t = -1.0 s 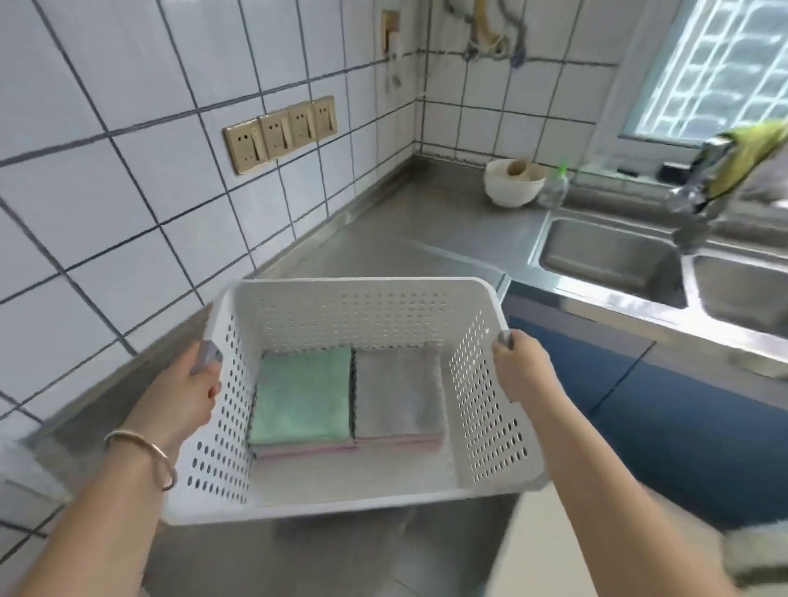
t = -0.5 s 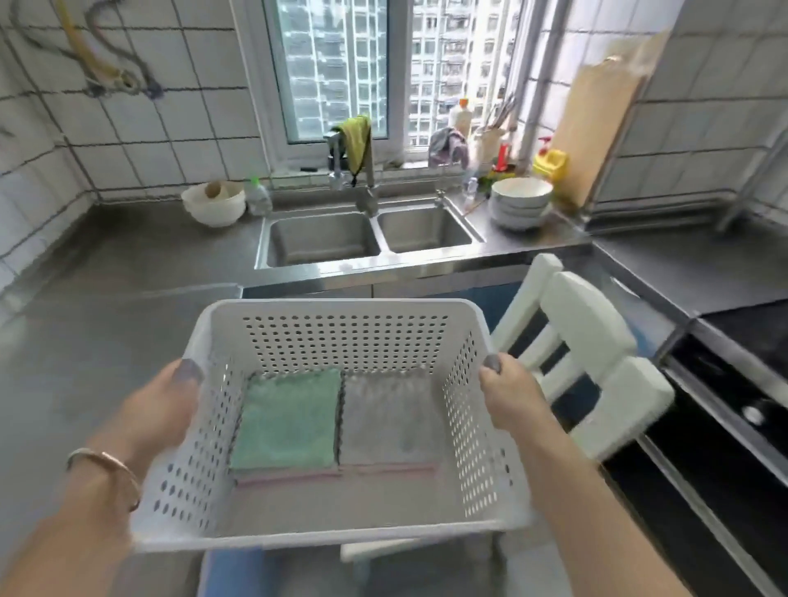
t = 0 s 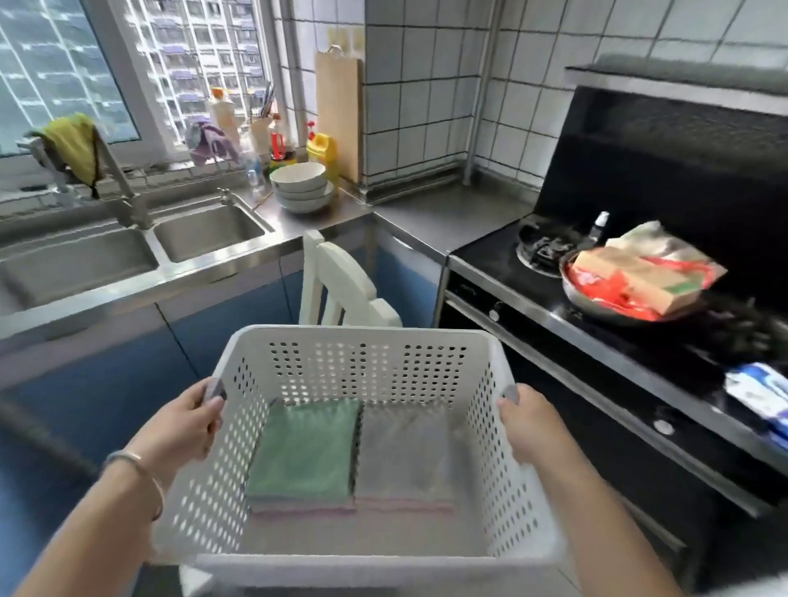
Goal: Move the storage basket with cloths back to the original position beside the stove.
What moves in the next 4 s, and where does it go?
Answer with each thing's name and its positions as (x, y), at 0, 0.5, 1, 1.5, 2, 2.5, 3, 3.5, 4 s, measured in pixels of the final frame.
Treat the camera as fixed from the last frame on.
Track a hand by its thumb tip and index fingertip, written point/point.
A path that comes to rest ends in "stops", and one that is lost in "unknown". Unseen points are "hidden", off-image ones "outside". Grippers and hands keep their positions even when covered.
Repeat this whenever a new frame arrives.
white perforated basket with folded cloths: (359, 453) (552, 384) (529, 264) (479, 192) (443, 184) (434, 184) (449, 175) (456, 171) (457, 170)
left hand: (217, 399)/(234, 384) (448, 292)/(457, 296) (458, 207)/(464, 206) (415, 163)/(419, 163) (388, 169)/(393, 170) (386, 170)/(388, 174) (410, 171)/(407, 176) (422, 166)/(415, 175) (424, 167)/(418, 176)
right hand: (505, 394)/(497, 401) (722, 403)/(712, 412) (656, 273)/(648, 275) (551, 182)/(545, 186) (494, 173)/(492, 169) (482, 166)/(478, 170) (463, 169)/(464, 168) (484, 169)/(494, 160) (486, 167)/(495, 159)

